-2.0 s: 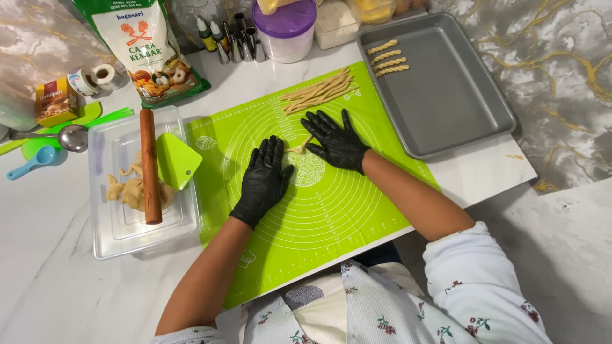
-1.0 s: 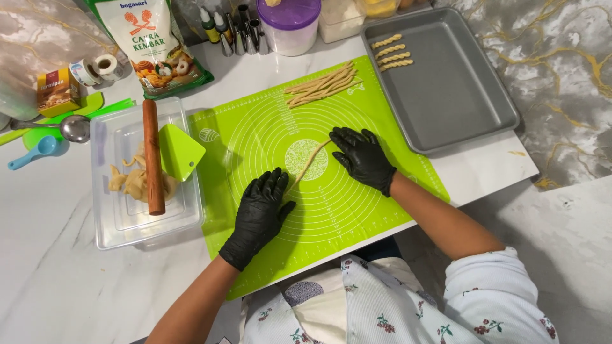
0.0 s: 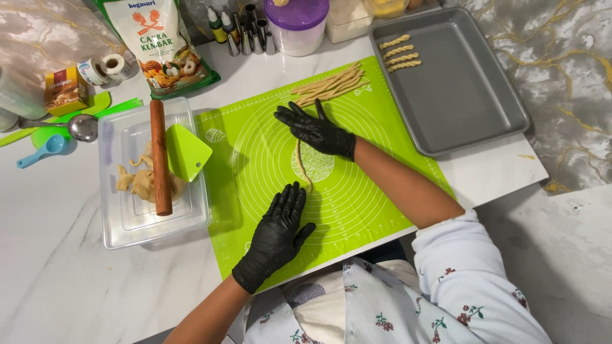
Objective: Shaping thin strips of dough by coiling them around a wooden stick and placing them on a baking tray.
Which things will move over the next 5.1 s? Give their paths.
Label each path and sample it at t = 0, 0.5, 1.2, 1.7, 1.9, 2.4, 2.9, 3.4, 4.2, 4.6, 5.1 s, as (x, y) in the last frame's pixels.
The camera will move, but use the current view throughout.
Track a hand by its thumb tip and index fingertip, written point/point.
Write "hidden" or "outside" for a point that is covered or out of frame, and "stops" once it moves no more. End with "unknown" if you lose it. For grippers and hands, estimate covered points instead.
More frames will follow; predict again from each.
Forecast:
thin dough strip: (301, 166) (301, 175) (304, 174) (306, 167) (305, 166) (318, 161) (310, 153) (289, 148) (292, 148) (295, 147) (297, 146)
left hand: (314, 226)/(305, 190) (314, 230)/(310, 199) (305, 142)/(316, 122) (277, 152)/(284, 135) (277, 147)/(281, 137) (303, 157)/(309, 142) (301, 145)/(300, 131) (275, 140)/(272, 130) (280, 146)/(280, 133) (289, 152)/(285, 137) (281, 150)/(282, 143)
right hand: (291, 130)/(275, 116) (287, 153)/(271, 140) (316, 225)/(294, 208) (340, 205)/(324, 199) (338, 197)/(325, 198) (316, 156)/(317, 149) (308, 133)/(290, 122) (298, 145)/(292, 139) (301, 140)/(296, 134) (304, 138)/(301, 129) (303, 143)/(299, 133)

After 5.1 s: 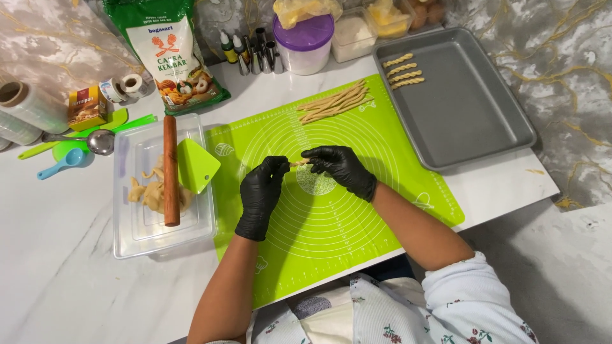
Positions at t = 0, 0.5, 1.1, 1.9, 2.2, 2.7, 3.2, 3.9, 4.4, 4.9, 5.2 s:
thin dough strip: (299, 163) (302, 162) (302, 163) (308, 162) (314, 158) (422, 79) (407, 90) stops
thin dough strip: hidden hidden hidden hidden hidden hidden hidden hidden (329, 116) (339, 103) (345, 106)
left hand: (284, 167)/(285, 160) (286, 167)/(287, 159) (289, 166)/(288, 165) (296, 169)/(297, 166) (303, 171)/(308, 162) (302, 177)/(309, 166) (306, 178)/(311, 168) (302, 180)/(307, 167) stops
right hand: (305, 160)/(301, 151) (307, 156)/(302, 145) (310, 161)/(306, 151) (310, 159)/(308, 148) (314, 149)/(311, 140) (427, 71)/(428, 68) (409, 84)/(414, 77) (366, 80)/(360, 74) (323, 123)/(324, 112) (337, 89)/(337, 84) (340, 89)/(340, 85)

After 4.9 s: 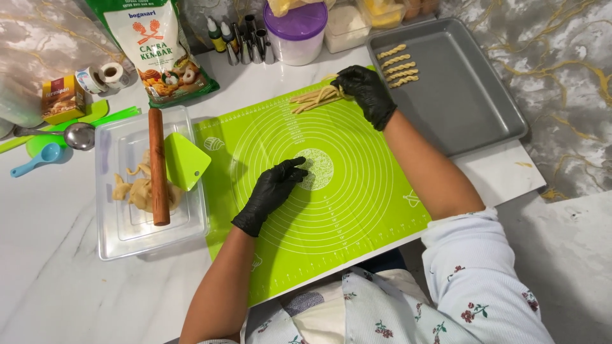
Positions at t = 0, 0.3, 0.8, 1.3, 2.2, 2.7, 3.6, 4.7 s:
thin dough strip: (336, 94) (343, 96) (313, 173) (326, 189) (329, 192) (316, 170) (303, 147) (332, 194)
left hand: (301, 175)/(306, 161) (300, 172)/(304, 157) (301, 169)/(295, 152) (304, 200)/(308, 186) (335, 228)/(327, 193) (305, 173)/(295, 147) (303, 168)/(294, 137) (331, 227)/(332, 198)
right hand: (333, 79)/(333, 73) (338, 79)/(338, 74) (304, 169)/(298, 159) (343, 188)/(336, 182) (332, 220)/(325, 191) (323, 162)/(315, 143) (308, 152)/(297, 135) (341, 211)/(332, 186)

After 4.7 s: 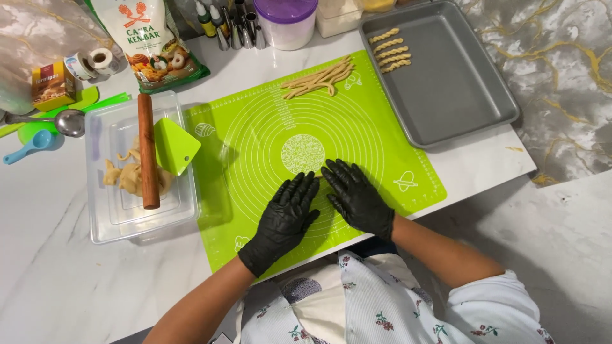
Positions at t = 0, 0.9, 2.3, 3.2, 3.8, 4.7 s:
thin dough strip: (318, 177) (308, 151) (289, 157) (295, 165) (302, 146) (319, 157)
left hand: (318, 210)/(319, 181) (302, 172)/(290, 138) (288, 211)/(272, 174) (309, 218)/(308, 195) (269, 150)/(278, 137) (294, 130)/(308, 120)
right hand: (328, 194)/(319, 169) (317, 135)/(308, 122) (305, 127)/(292, 108) (269, 131)/(255, 115) (295, 206)/(275, 189) (345, 211)/(327, 200)

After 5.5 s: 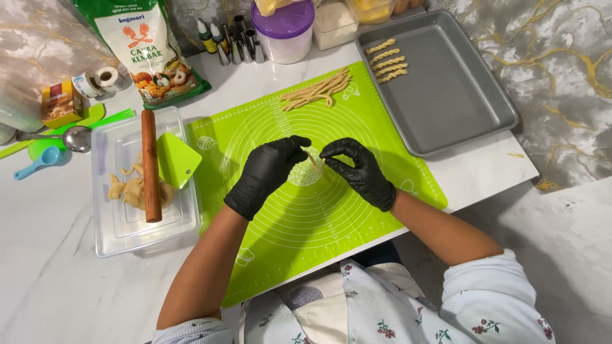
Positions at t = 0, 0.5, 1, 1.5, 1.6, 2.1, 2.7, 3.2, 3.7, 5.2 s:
thin dough strip: (315, 160) (292, 163) (272, 155) (280, 157) (281, 155) (280, 154) (282, 153) (276, 154) (281, 153) (398, 81)
left hand: (302, 156)/(309, 141) (280, 158)/(284, 140) (264, 160)/(260, 148) (263, 161)/(263, 156) (262, 162)/(264, 159) (263, 158)/(266, 155) (265, 159)/(265, 153) (259, 158)/(262, 168) (263, 159)/(267, 155) (275, 167)/(280, 161)
right hand: (322, 161)/(321, 153) (288, 154)/(272, 141) (288, 150)/(283, 145) (286, 151)/(284, 144) (285, 154)/(281, 143) (291, 145)/(288, 139) (288, 148)/(287, 139) (292, 144)/(289, 137) (293, 148)/(289, 138) (403, 75)/(406, 68)

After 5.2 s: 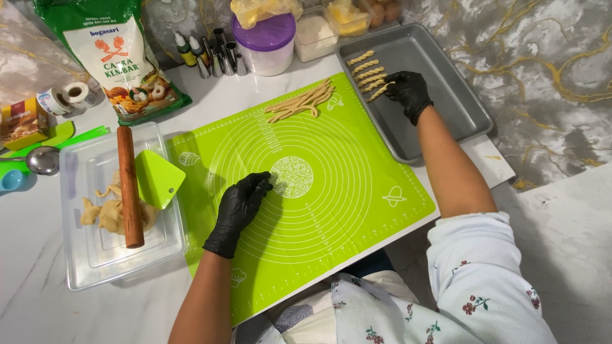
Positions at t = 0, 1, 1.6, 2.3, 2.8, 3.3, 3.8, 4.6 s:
thin dough strip: (303, 109) (301, 110) (314, 123) (306, 201) (311, 202) (307, 181) (303, 168) (307, 164)
left hand: (264, 181)/(269, 175) (263, 184)/(267, 176) (282, 190)/(263, 156) (276, 215)/(279, 208) (312, 246)/(310, 211) (311, 205)/(301, 170) (287, 174)/(285, 158) (296, 175)/(294, 170)
right hand: (384, 86)/(385, 78) (310, 104)/(302, 93) (321, 90)/(313, 74) (327, 186)/(323, 180) (330, 217)/(320, 196) (311, 193)/(304, 167) (314, 155)/(307, 141) (316, 157)/(316, 154)

